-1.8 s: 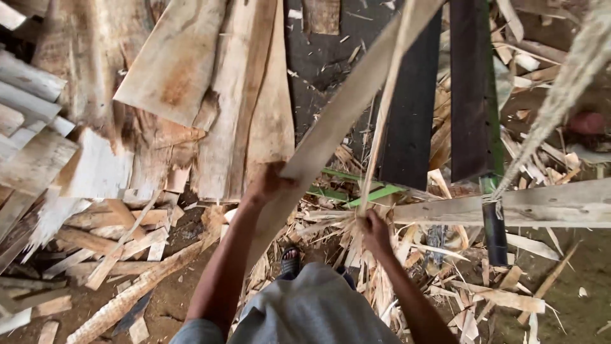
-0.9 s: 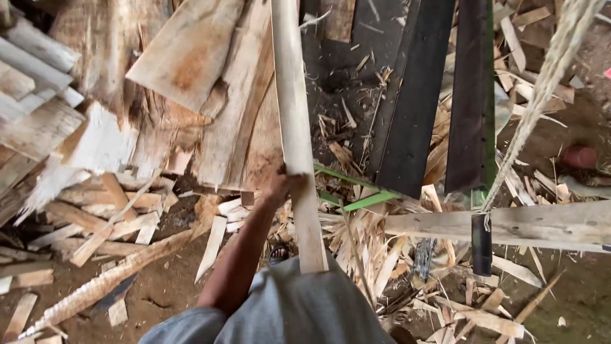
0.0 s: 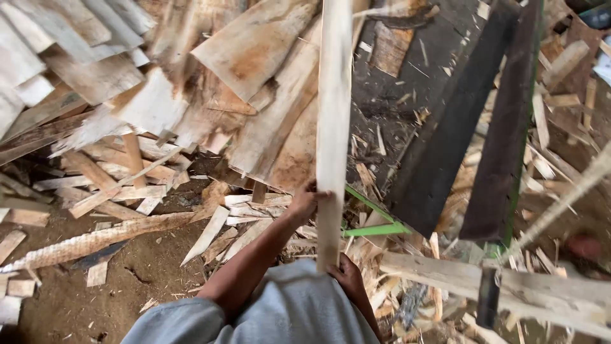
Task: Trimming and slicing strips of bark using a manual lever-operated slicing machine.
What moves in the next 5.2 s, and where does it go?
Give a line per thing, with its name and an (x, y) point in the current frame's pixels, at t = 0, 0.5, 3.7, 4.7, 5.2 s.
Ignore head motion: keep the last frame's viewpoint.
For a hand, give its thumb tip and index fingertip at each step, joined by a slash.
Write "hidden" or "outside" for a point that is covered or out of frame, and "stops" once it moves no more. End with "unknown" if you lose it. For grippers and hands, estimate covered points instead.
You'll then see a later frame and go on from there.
long pale bark strip: (333, 134) (274, 112) hidden hidden hidden
pale tapered bark piece: hidden hidden hidden (399, 173) (439, 184)
wide brown jagged bark piece: hidden hidden (429, 213) (415, 188) (451, 190)
left hand: (326, 191)/(326, 181) (301, 186)/(299, 174) unknown
right hand: (330, 267)/(331, 255) (331, 242)/(330, 236) (387, 234)/(389, 234) (373, 211)/(380, 216) (422, 212)/(427, 218)

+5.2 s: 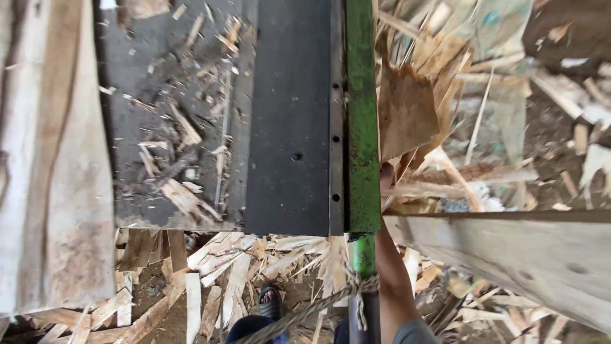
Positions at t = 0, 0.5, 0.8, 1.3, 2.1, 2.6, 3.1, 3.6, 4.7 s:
green slicer blade lever with black handle: (359, 153) (289, 125) (234, 155) outside (231, 152) (317, 152) (307, 152) (304, 210) (342, 235)
pale tapered bark piece: (356, 135) (402, 140) (424, 121) outside (106, 93) (128, 96) (61, 154) (102, 281) (234, 164)
wide brown jagged bark piece: (406, 115) (477, 94) outside outside (100, 123) stops
right hand: (380, 172)/(394, 174) (453, 151)/(461, 149) outside (26, 181)/(53, 159) (381, 335)/(395, 294) outside/(411, 336) outside outside outside

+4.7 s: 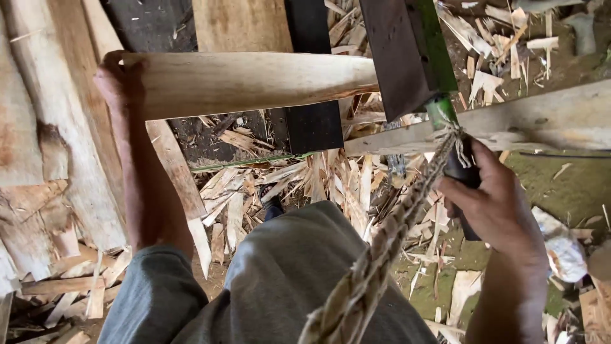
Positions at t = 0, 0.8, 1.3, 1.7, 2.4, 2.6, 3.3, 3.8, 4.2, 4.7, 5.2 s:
green slicer blade lever with black handle: (415, 72) (382, 72) (375, 77) (367, 62) (361, 71) (363, 77) (370, 62) (376, 72) (374, 70) (368, 80) (370, 77)
pale tapered bark piece: (243, 83) (274, 102) (314, 86) (321, 50) (328, 58) (297, 58) (282, 34) (317, 47) (323, 55) (319, 61) (320, 56)
left hand: (144, 63)/(136, 55) (213, 154)/(211, 156) (315, 151)/(307, 148) (321, 112)/(312, 109) (321, 109)/(316, 103) (306, 115)/(299, 111) (305, 113)/(286, 101) (305, 103)/(296, 81) (316, 111)/(304, 84) (311, 97)/(296, 70) (313, 90)/(299, 62)
right hand: (433, 180)/(441, 153) (388, 192)/(397, 185) (385, 194)/(395, 176) (377, 188)/(394, 161) (360, 190)/(373, 170) (372, 187)/(384, 166) (378, 188)/(392, 170) (377, 186)/(391, 168) (377, 185)/(390, 166) (375, 188)/(388, 168) (383, 188)/(396, 169)

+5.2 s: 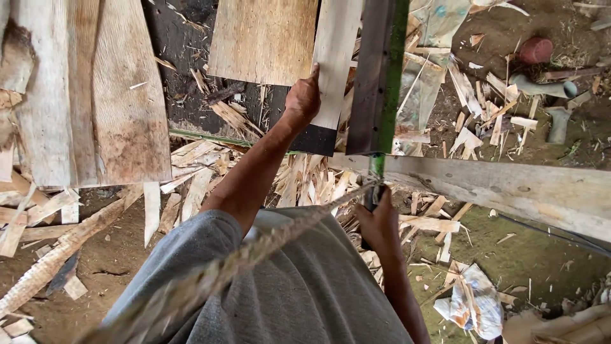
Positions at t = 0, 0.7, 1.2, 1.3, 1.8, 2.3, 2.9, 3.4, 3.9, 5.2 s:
green slicer blade lever with black handle: (378, 96) (364, 82) (375, 97) (375, 101) (375, 96) (371, 104) (385, 122) (385, 122) (385, 122) (381, 91)
pale tapered bark piece: (335, 62) (319, 53) (276, 99) (272, 87) (265, 89) (247, 71) (250, 112) (289, 118) (292, 113) (329, 64)
left hand: (318, 93)/(313, 61) (298, 105)/(289, 69) (222, 132)/(228, 120) (220, 119)/(221, 115) (227, 117)/(236, 123) (214, 79)/(205, 70) (208, 73)/(214, 67) (296, 154)/(299, 148) (293, 143)/(299, 142) (308, 122)/(303, 84)
right hand: (358, 205)/(375, 191) (337, 199)/(351, 188) (350, 200)/(363, 195) (351, 200)/(364, 196) (352, 204)/(365, 200) (348, 203)/(360, 197) (365, 199)/(348, 190) (307, 195)/(312, 198) (312, 186)/(319, 189) (371, 195)/(370, 188)

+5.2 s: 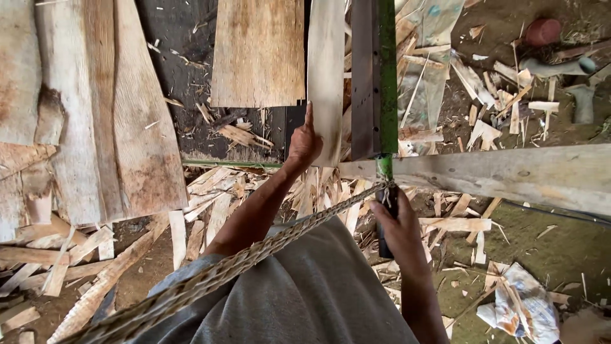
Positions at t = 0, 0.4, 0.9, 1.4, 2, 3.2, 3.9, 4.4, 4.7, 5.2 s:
green slicer blade lever with black handle: (375, 100) (366, 95) (369, 101) (362, 102) (369, 104) (365, 41) (365, 41) (365, 41) (365, 41) (357, 88)
pale tapered bark piece: (327, 81) (329, 69) (327, 75) (332, 75) (299, 89) (217, 110) hidden hidden hidden hidden
wide brown jagged bark piece: (260, 53) (260, 53) (260, 53) (260, 53) (260, 53) (260, 53) (260, 53) (260, 53) (260, 53) (276, 75)
left hand: (313, 138)/(304, 103) (315, 117)/(307, 84) (316, 113)/(308, 81) (314, 111)/(308, 79) (295, 152)/(295, 146) (246, 200)/(239, 187) outside (238, 122)/(209, 105) (225, 101)/(215, 91) (258, 144)/(256, 123)
right hand: (379, 200)/(379, 194) (358, 201)/(379, 185) (366, 201)/(384, 183) (344, 200)/(359, 190) (359, 201)/(372, 199) (320, 218)/(320, 214) (300, 174)/(306, 162) (349, 217)/(353, 207) (347, 249)/(347, 237) (388, 224)/(372, 212)

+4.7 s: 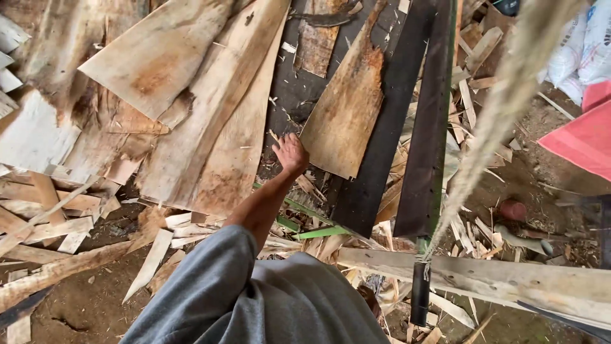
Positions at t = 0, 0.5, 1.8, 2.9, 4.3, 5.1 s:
green slicer blade lever with black handle: (427, 153) (409, 174) (413, 181) (416, 181) (405, 183) (388, 188)
wide brown jagged bark piece: (346, 110) (352, 147) (370, 152) (365, 153) (361, 151) (360, 157)
left hand: (300, 149)/(294, 141) (317, 188)/(320, 173) (330, 187)/(337, 171) (326, 186)/(329, 169) (329, 179)/(327, 166) (330, 179)/(332, 166)
right hand: (361, 304)/(361, 295) (408, 287)/(390, 276) (383, 273)/(392, 267) (395, 271)/(405, 261) (375, 269)/(383, 266) (353, 265)/(367, 261)

